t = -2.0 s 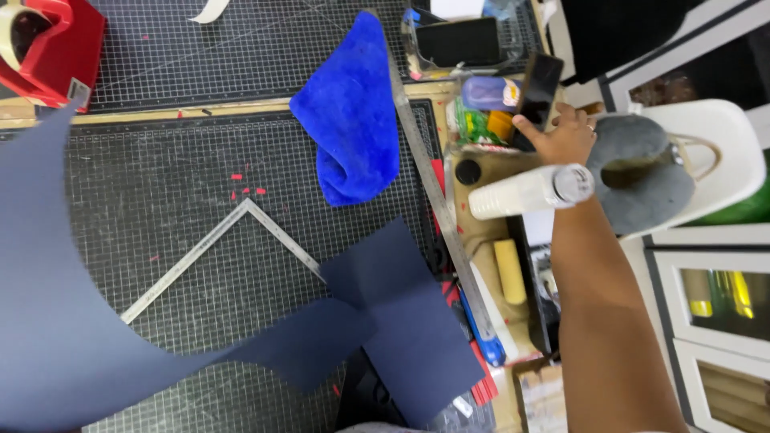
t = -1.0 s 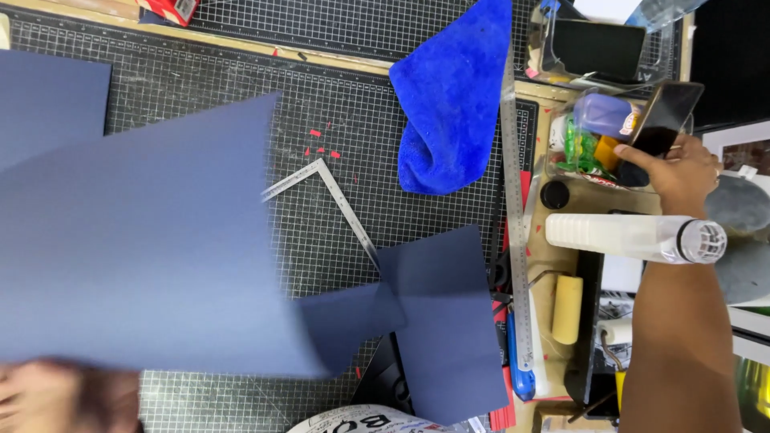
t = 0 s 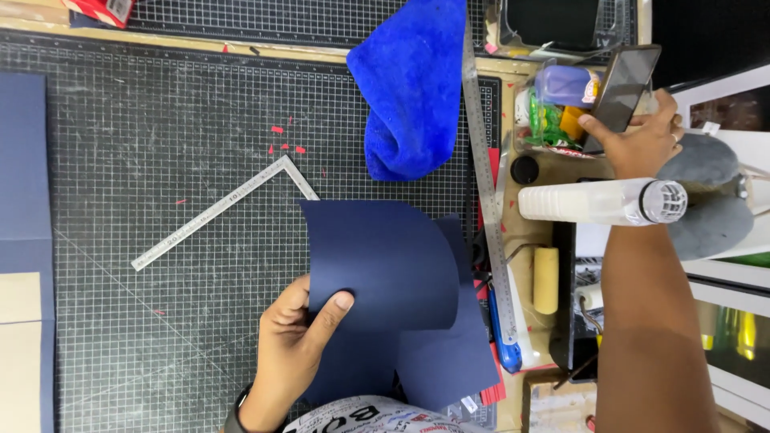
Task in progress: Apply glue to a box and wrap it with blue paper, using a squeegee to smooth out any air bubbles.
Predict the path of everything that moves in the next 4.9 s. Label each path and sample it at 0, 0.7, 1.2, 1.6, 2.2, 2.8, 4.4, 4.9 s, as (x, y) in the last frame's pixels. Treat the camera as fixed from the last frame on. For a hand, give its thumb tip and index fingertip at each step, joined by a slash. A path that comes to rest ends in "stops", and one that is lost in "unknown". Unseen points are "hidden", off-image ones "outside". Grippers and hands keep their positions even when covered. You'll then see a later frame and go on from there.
long navy blue paper sheet: (387, 267) (383, 267) (380, 270) (377, 331) outside outside outside (312, 271)
black smartphone: (621, 96) (619, 97) (617, 98) (617, 112) hidden hidden hidden hidden
left hand: (344, 301)/(347, 283) (342, 306)/(344, 290) (338, 311)/(340, 292) (335, 391)/(333, 346) outside outside unknown
right hand: (584, 119)/(659, 95) (581, 140)/(621, 131) (593, 143)/(624, 138) (761, 292)/outside outside outside outside outside/(445, 394)

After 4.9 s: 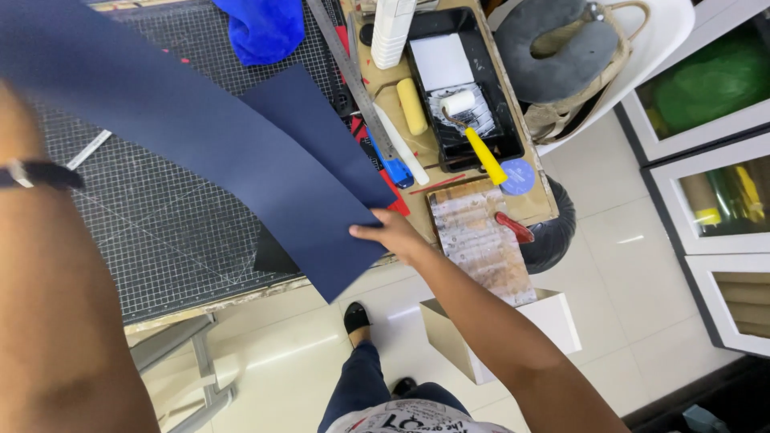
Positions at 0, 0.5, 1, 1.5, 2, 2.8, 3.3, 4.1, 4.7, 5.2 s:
long navy blue paper sheet: (205, 126) (245, 148) (252, 162) stops
white glue roller with yellow handle: (473, 136) (470, 129) (485, 111) (492, 83) (457, 81) (460, 65) (476, 93) (492, 116) (493, 119) (483, 99)
left hand: (11, 63)/(47, 76) (373, 206)/(370, 182) (463, 172)/(469, 147) (455, 169)/(453, 158) (464, 173)/(466, 169) (463, 180)/(469, 176) (464, 178)/(469, 177) (463, 179)/(468, 176) (463, 176)/(467, 174) (462, 175)/(465, 169)
right hand: (348, 230)/(352, 216) (468, 147)/(489, 123) (494, 122)/(491, 111) (505, 95)/(503, 84) (466, 91)/(460, 83) (466, 75)/(463, 65) (489, 101)/(484, 92) (499, 115)/(495, 108) (504, 117)/(499, 109) (496, 107)/(494, 101)

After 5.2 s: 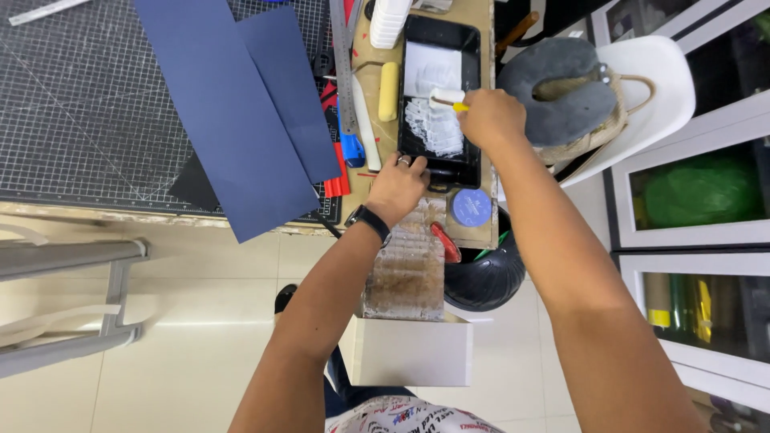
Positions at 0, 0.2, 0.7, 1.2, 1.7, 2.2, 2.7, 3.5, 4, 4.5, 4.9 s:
white glue roller with yellow handle: (457, 106) (457, 124) (467, 111) (461, 389) (457, 397) (461, 388) (398, 386) (465, 388) (467, 386) (517, 408) (477, 355)
left hand: (420, 179)/(425, 175) (419, 179)/(424, 173) (403, 209)/(420, 181) (359, 388)/(349, 298) (363, 373)/(360, 294) (365, 372)/(361, 294) (364, 372)/(362, 295) (364, 372)/(360, 298) (363, 370)/(361, 295) stops
right hand: (465, 117)/(467, 112) (471, 125)/(469, 125) (477, 127)/(479, 111) (490, 402)/(476, 383) (475, 411)/(464, 401) (479, 405)/(464, 390) (430, 398)/(412, 385) (487, 404)/(472, 388) (488, 400)/(473, 384) outside/(528, 417) (475, 388)/(482, 367)

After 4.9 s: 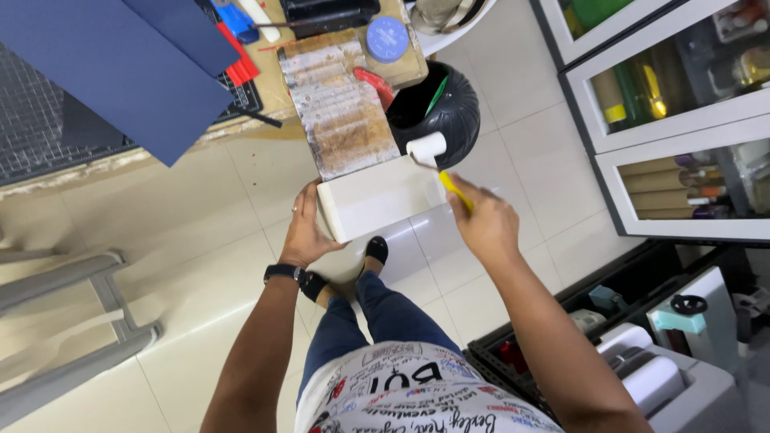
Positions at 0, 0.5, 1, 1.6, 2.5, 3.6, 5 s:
white glue roller with yellow handle: (444, 178) (446, 211) (438, 241) (434, 182) (397, 177) outside (433, 167)
right hand: (453, 208)/(453, 187) (454, 234)/(453, 214) (443, 259)/(442, 238) (448, 205)/(445, 187) (428, 179)/(412, 176) outside (461, 165)/(440, 163)

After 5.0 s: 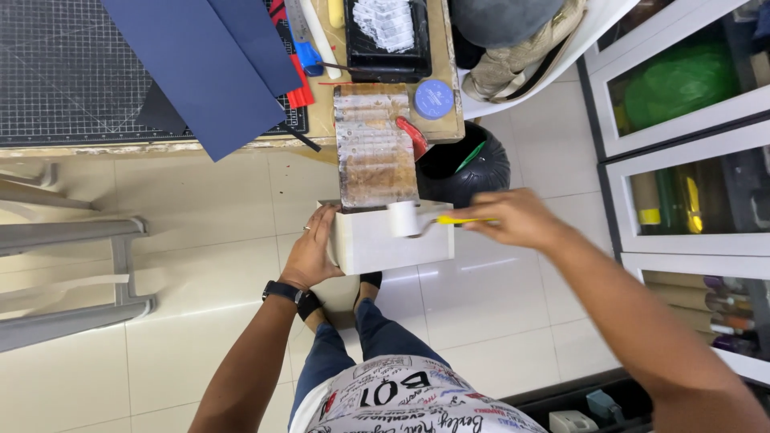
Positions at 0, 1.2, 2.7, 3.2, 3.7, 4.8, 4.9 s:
white glue roller with yellow handle: (440, 220) (395, 223) (435, 244) (361, 254) (369, 250) (450, 236) (452, 242)
right hand: (466, 225)/(448, 218) (423, 227)/(405, 221) (454, 254)/(439, 243) (368, 286)/(368, 261) (374, 286)/(375, 260) (457, 262)/(456, 245) (458, 266)/(458, 249)

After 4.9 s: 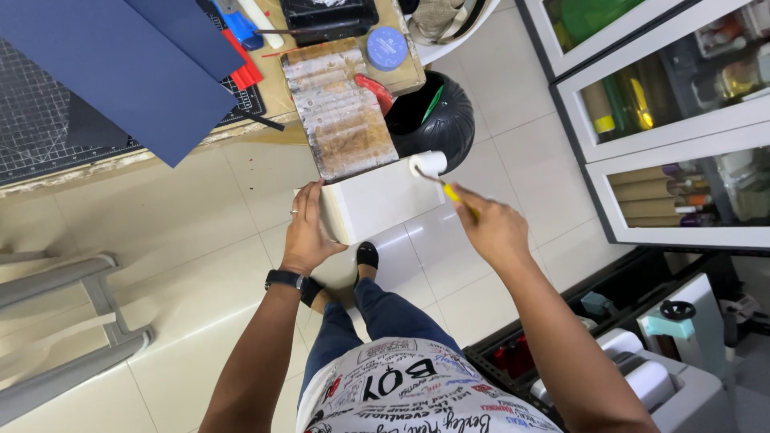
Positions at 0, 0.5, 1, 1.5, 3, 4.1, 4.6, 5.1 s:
long navy blue paper sheet: (120, 58) (120, 58) (120, 58) (120, 58) (120, 58) (44, 241) outside outside
white glue roller with yellow handle: (448, 188) (476, 216) (428, 207) (509, 167) outside (258, 59) stops
left hand: (346, 242)/(321, 179) (345, 243)/(320, 178) (345, 244)/(320, 180) (347, 244)/(321, 179) (335, 250)/(293, 186) outside outside outside
right hand: (460, 209)/(455, 193) (486, 233)/(476, 216) (445, 214)/(427, 218) (525, 177)/(511, 175) (361, 5)/outside (79, 200)/(92, 187) outside outside

